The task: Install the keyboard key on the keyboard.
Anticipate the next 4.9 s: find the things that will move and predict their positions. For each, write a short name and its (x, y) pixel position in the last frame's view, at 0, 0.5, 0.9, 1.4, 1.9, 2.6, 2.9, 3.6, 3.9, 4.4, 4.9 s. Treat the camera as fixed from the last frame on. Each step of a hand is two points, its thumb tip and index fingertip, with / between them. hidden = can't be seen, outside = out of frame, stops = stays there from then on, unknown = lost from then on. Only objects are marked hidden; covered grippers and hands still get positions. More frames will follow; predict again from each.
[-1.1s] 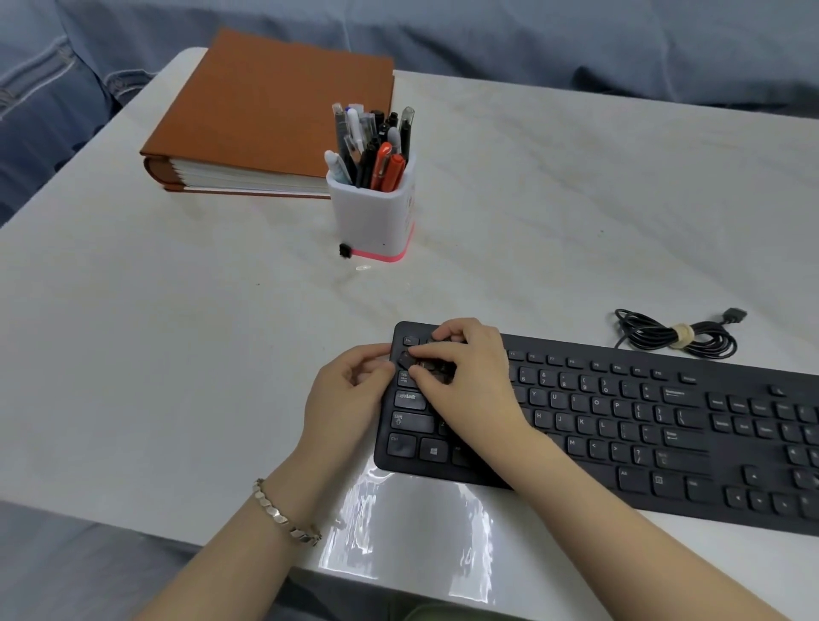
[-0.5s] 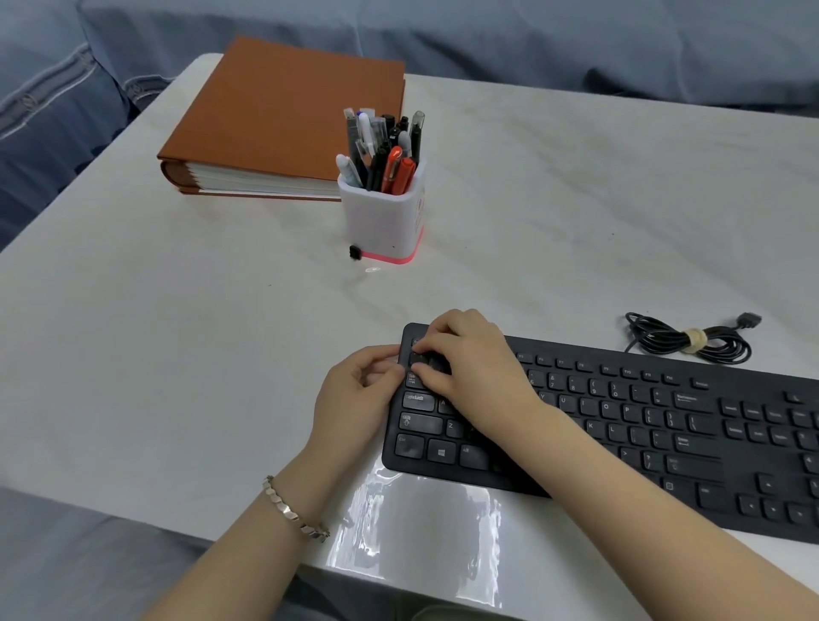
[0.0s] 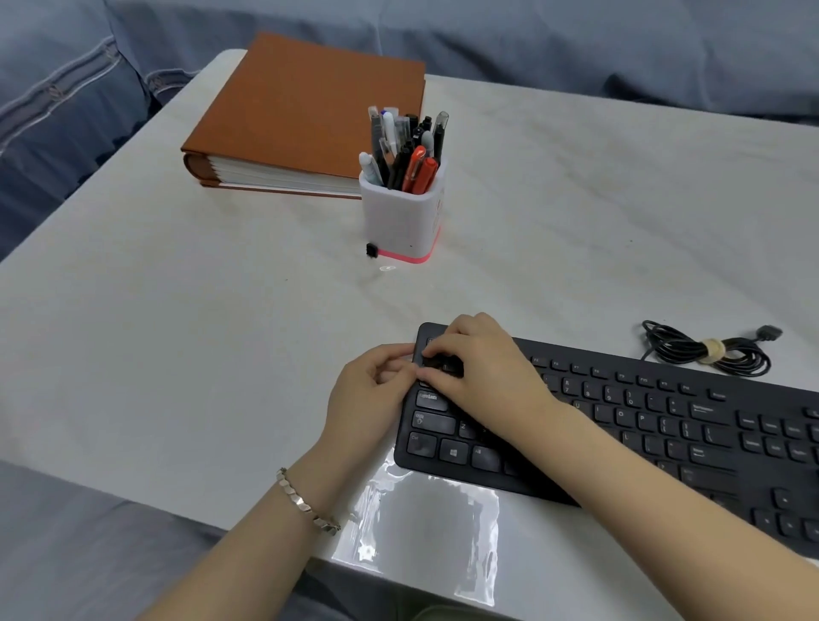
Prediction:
small black keycap: (371, 250) (371, 250) (371, 250) (371, 250) (371, 250) (371, 250) (373, 249) (473, 353) (539, 376) (654, 425) outside
left hand: (416, 364)/(427, 345) (415, 365)/(429, 345) (415, 360)/(430, 347) (436, 350)/(428, 345) (435, 350)/(431, 350) (378, 253)/(357, 237) (380, 256)/(366, 251) (489, 377)/(468, 350) (531, 388)/(535, 365) (637, 436)/(683, 421) (647, 445)/(633, 404)
right hand: (411, 365)/(418, 349) (428, 362)/(425, 339) (429, 359)/(427, 344) (437, 384)/(431, 337) (513, 350)/(515, 334) (515, 348)/(512, 338) (517, 348)/(512, 339) (522, 348)/(521, 323) (537, 385)/(544, 362) (616, 437)/(654, 408) outside

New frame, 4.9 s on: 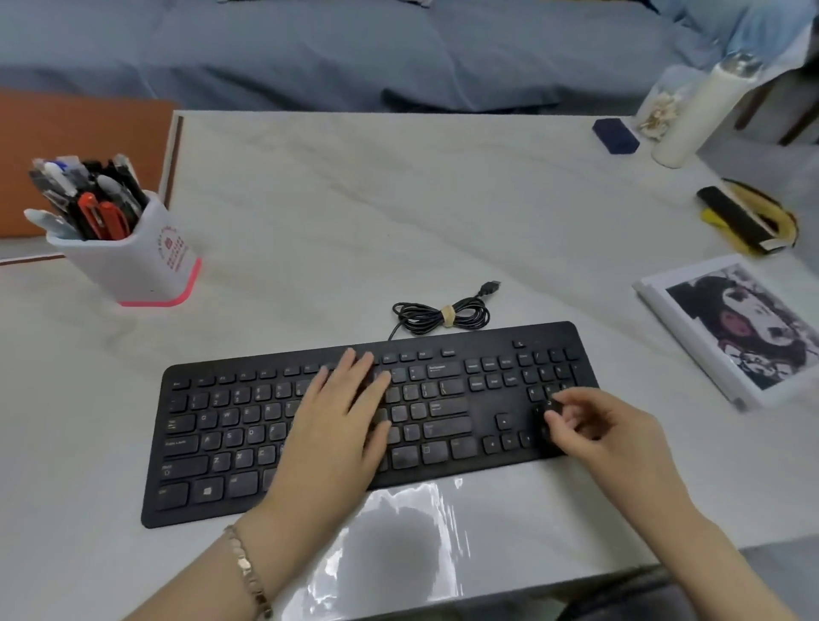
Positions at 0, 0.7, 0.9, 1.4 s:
left hand: (385, 417)/(385, 383) (384, 403)/(364, 376) stops
right hand: (536, 421)/(539, 409) (559, 417)/(548, 395) (559, 415)/(548, 392) (556, 431)/(554, 408)

